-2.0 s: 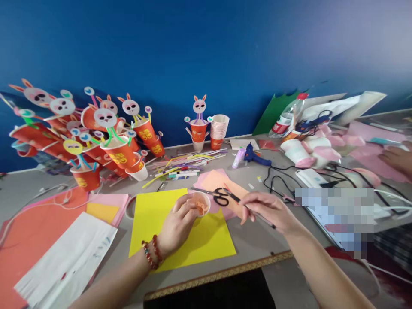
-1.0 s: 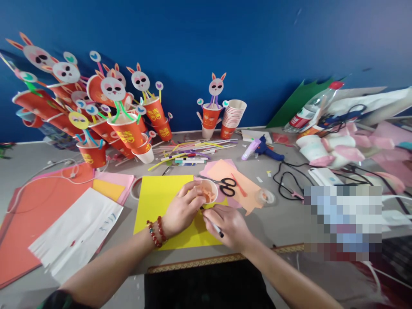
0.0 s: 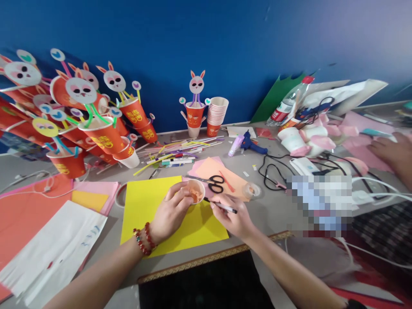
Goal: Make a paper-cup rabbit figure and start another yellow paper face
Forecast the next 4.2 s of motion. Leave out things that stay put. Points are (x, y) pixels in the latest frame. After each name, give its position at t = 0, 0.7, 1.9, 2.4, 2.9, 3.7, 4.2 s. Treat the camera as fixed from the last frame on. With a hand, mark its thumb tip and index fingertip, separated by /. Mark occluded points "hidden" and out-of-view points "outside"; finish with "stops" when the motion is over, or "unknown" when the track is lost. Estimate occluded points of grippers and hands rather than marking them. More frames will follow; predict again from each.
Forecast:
black and white pen: (221, 205) (215, 218) (200, 163) (183, 164) (200, 164) (218, 188) (219, 216)
right hand: (214, 204)/(211, 205) (209, 212)/(205, 216) (192, 172)/(194, 175) (182, 175)/(186, 178) (195, 173)/(197, 177) (213, 190)/(213, 193) (212, 215)/(209, 217)

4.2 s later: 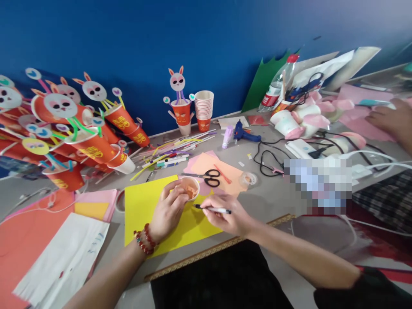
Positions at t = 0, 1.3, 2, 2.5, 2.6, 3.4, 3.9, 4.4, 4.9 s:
black and white pen: (214, 209) (198, 220) (210, 178) (177, 161) (170, 163) (164, 171) (160, 174) (160, 173) (171, 165)
right hand: (206, 209)/(204, 211) (197, 215)/(198, 224) (203, 179)/(199, 181) (174, 168)/(178, 173) (169, 171)/(174, 177) (166, 182)/(167, 182) (164, 182)/(167, 187) (166, 182)/(167, 185) (174, 174)/(174, 178)

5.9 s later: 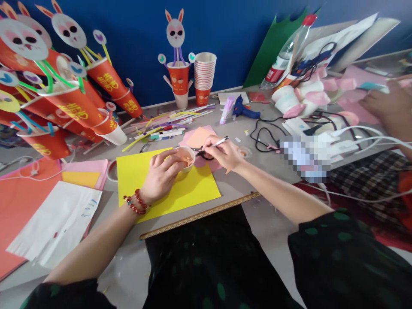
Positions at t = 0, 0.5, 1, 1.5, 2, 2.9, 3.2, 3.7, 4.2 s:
small white paper cup: (185, 159) (160, 141) (189, 120) (206, 110) stops
black and white pen: (214, 144) (215, 170) (210, 173) (216, 173) (240, 139) (224, 130) stops
yellow paper sheet: (167, 184) (167, 184) (167, 184) (167, 184) (167, 184) (167, 184) (167, 188) (168, 201) (170, 198)
black-handled scissors: (202, 153) (202, 153) (202, 153) (202, 153) (202, 153) (201, 150) (201, 149) (212, 155) (220, 165)
left hand: (178, 169)/(187, 166) (149, 153)/(153, 145) (180, 131)/(188, 129) (201, 118)/(209, 103) (175, 169)/(177, 155) (158, 158)/(165, 148) (155, 157)/(166, 149) (158, 160)/(172, 155) (158, 154)/(175, 146)
right hand: (206, 148)/(207, 153) (210, 166)/(198, 161) (206, 174)/(196, 171) (208, 171)/(198, 166) (232, 150)/(227, 135) (210, 153)/(205, 151) (211, 152)/(210, 151) (203, 171)/(204, 162) (207, 179)/(208, 170)

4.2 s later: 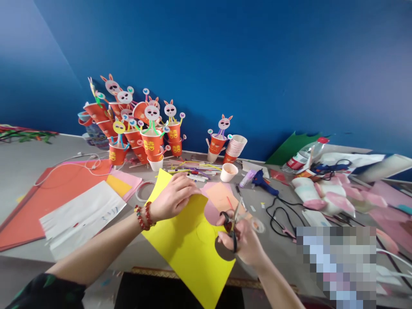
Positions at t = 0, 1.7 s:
yellow paper sheet: (185, 235) (181, 187)
black-handled scissors: (232, 225) (263, 222)
left hand: (188, 193)/(202, 193) (188, 214)/(193, 211)
right hand: (217, 233)/(220, 225) (247, 226)/(242, 221)

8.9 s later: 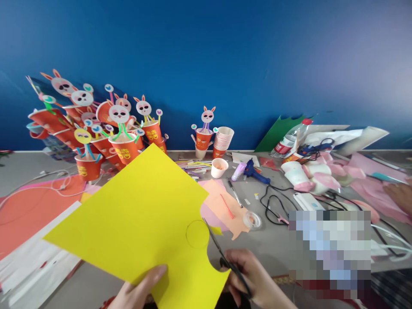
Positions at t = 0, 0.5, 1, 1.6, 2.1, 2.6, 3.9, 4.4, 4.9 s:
yellow paper sheet: (148, 228) (151, 228) (155, 227) (158, 226) (162, 226) (165, 226) (170, 229) (173, 232) (176, 232)
black-handled scissors: (223, 256) (223, 257) (225, 257) (226, 258) (228, 258) (230, 259) (233, 261) stops
left hand: (163, 263)/(166, 263) (161, 261)/(168, 263) (163, 260)/(168, 262) (165, 263)/(168, 264) (164, 255)/(173, 244) (161, 253)/(171, 240) (160, 256)/(172, 252) (161, 254)/(173, 245) (160, 253)/(175, 242)
right hand: (232, 282)/(230, 280) (221, 274)/(233, 280) (218, 271)/(235, 280) (224, 276)/(238, 282) (226, 273)/(242, 281) (230, 272)/(249, 280) (234, 277)/(255, 285) stops

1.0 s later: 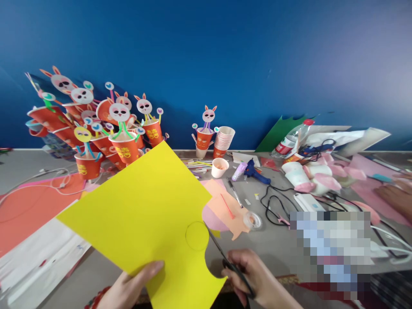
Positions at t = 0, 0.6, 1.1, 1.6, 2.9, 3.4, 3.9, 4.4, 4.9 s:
yellow paper sheet: (154, 227) (158, 226) (162, 226) (165, 226) (170, 229) (174, 232) (176, 232) (178, 234) (182, 237)
black-handled scissors: (225, 257) (227, 258) (229, 259) (231, 259) (233, 262) (235, 263) (234, 262) (235, 263) (234, 267)
left hand: (163, 260)/(168, 262) (165, 263)/(168, 264) (164, 255)/(173, 244) (161, 253)/(171, 240) (159, 257)/(172, 252) (161, 254)/(173, 245) (160, 253)/(175, 242) (162, 251)/(175, 241) (162, 253)/(175, 246)
right hand: (218, 271)/(235, 281) (224, 276)/(238, 283) (226, 273)/(243, 281) (230, 272)/(249, 281) (234, 278)/(255, 286) (235, 279)/(257, 285) (235, 278)/(258, 286) (237, 282)/(259, 286) (235, 286)/(259, 290)

